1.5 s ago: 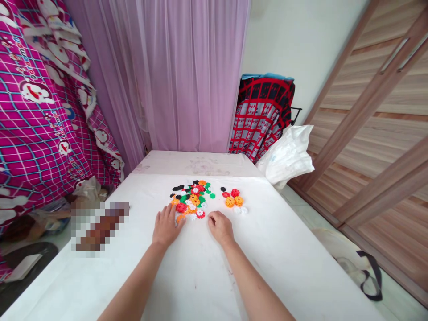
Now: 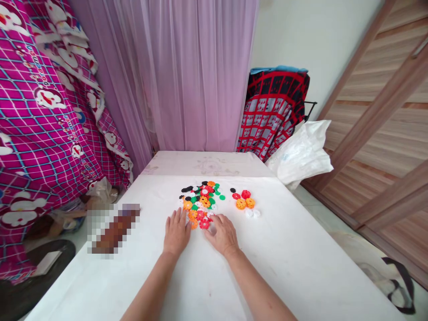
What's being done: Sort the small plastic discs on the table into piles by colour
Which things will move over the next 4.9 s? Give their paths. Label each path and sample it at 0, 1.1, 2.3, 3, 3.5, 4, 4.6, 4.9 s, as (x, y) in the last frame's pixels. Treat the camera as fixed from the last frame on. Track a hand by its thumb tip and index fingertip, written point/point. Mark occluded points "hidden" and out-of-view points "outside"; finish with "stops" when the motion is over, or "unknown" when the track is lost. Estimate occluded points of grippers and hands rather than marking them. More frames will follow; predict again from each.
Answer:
red plastic disc: (205, 223) (209, 227) (242, 192) (244, 193) stops
left hand: (188, 222)/(185, 211) (186, 212)/(185, 206) (186, 215)/(186, 207) stops
right hand: (206, 229)/(208, 218) (207, 232)/(211, 222) (238, 194)/(239, 184) (238, 196)/(237, 187) (232, 207)/(228, 207) (209, 221)/(213, 215) (210, 220)/(212, 215) (211, 218)/(213, 213)

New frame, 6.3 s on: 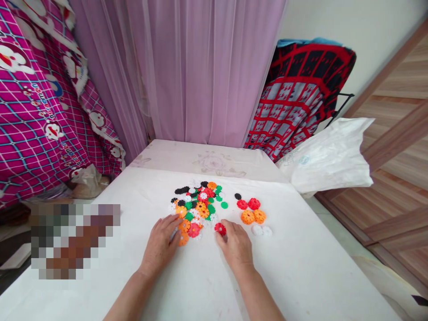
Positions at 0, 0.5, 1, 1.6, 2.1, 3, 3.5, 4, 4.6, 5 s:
red plastic disc: (220, 229) (222, 229) (225, 228) (223, 225) (222, 228) (263, 202) (249, 196) (246, 199) (249, 200) (251, 201)
right hand: (220, 231)/(220, 223) (223, 231)/(224, 219) (224, 231)/(228, 224) (226, 229)/(224, 221) (228, 229)/(219, 218) (259, 201)/(257, 201) (251, 195)/(249, 195) (248, 196)/(243, 196) (249, 201)/(243, 199) (248, 197)/(243, 197)

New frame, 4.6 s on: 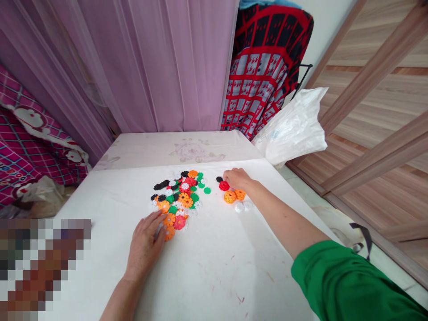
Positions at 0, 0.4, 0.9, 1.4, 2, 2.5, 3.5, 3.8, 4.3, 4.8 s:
white plastic disc: (198, 206) (198, 206) (198, 206) (198, 205) (221, 207) (249, 204) stops
white plastic disc: hidden hidden (193, 213) (193, 213) (193, 213) (193, 213) (193, 213) (192, 212) (192, 211) (208, 210)
right hand: (230, 182)/(225, 181) (228, 179)/(224, 179) (204, 209)/(200, 204) (199, 208)/(200, 201) (223, 211)/(224, 205) (248, 205)/(251, 203) (198, 219)/(198, 212) (191, 217)/(194, 208) (192, 217)/(194, 210) (209, 214)/(211, 209)

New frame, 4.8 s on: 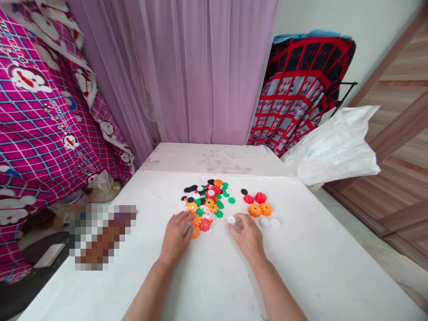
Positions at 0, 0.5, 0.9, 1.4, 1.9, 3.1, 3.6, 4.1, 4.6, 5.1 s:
white plastic disc: (231, 219) (268, 218) (266, 221) (264, 219) (264, 221) (264, 221) hidden hidden hidden hidden
white plastic disc: hidden hidden hidden hidden (209, 217) (223, 220) (267, 214) (264, 219) stops
left hand: (190, 225)/(195, 217) (190, 224)/(194, 216) (190, 224)/(194, 216) (190, 225)/(195, 216) (193, 227)/(197, 217) (212, 229)/(208, 212) (206, 226)/(206, 215) (204, 225)/(205, 215) (198, 225)/(200, 215) (197, 224)/(200, 215)
right hand: (232, 222)/(234, 218) (268, 219)/(273, 218) (265, 222)/(269, 219) (263, 218)/(261, 220) (239, 231)/(235, 233) (223, 226)/(222, 218) (262, 216)/(264, 210) (264, 221)/(265, 217) (236, 222)/(231, 217) (217, 224)/(217, 214)

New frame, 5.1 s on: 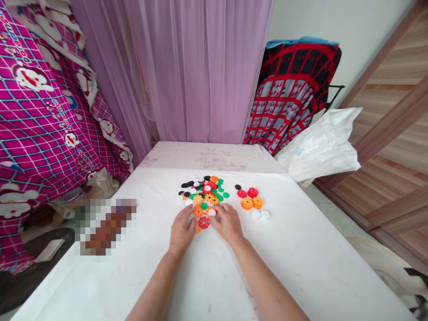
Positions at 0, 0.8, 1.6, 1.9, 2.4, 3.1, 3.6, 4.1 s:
white plastic disc: (212, 212) (213, 213) (265, 207) (265, 213) stops
left hand: (194, 217)/(196, 208) (194, 217)/(196, 209) (193, 217)/(196, 209) (193, 216)/(195, 208) (187, 214)/(192, 207) (184, 212)/(186, 205) stops
right hand: (212, 216)/(212, 208) (213, 216)/(213, 211) (261, 210)/(268, 205) (267, 214)/(272, 207) (266, 213)/(267, 207) (216, 221)/(212, 216) (211, 219)/(211, 214) (217, 221)/(216, 213)

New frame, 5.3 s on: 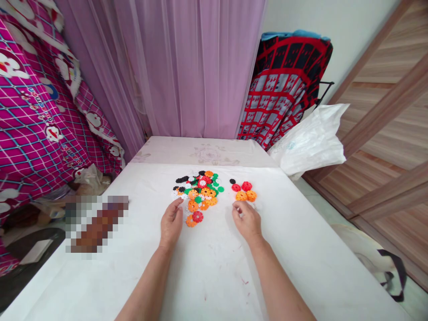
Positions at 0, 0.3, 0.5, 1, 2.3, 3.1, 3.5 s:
red plastic disc: (197, 217) (197, 217) (197, 217) (199, 216) (246, 188) stops
right hand: (237, 209)/(233, 208) (208, 221)/(206, 215) (199, 223)/(198, 214) (200, 220)/(199, 212) (241, 188)/(241, 184) (203, 219)/(198, 214) (201, 202)/(204, 191)

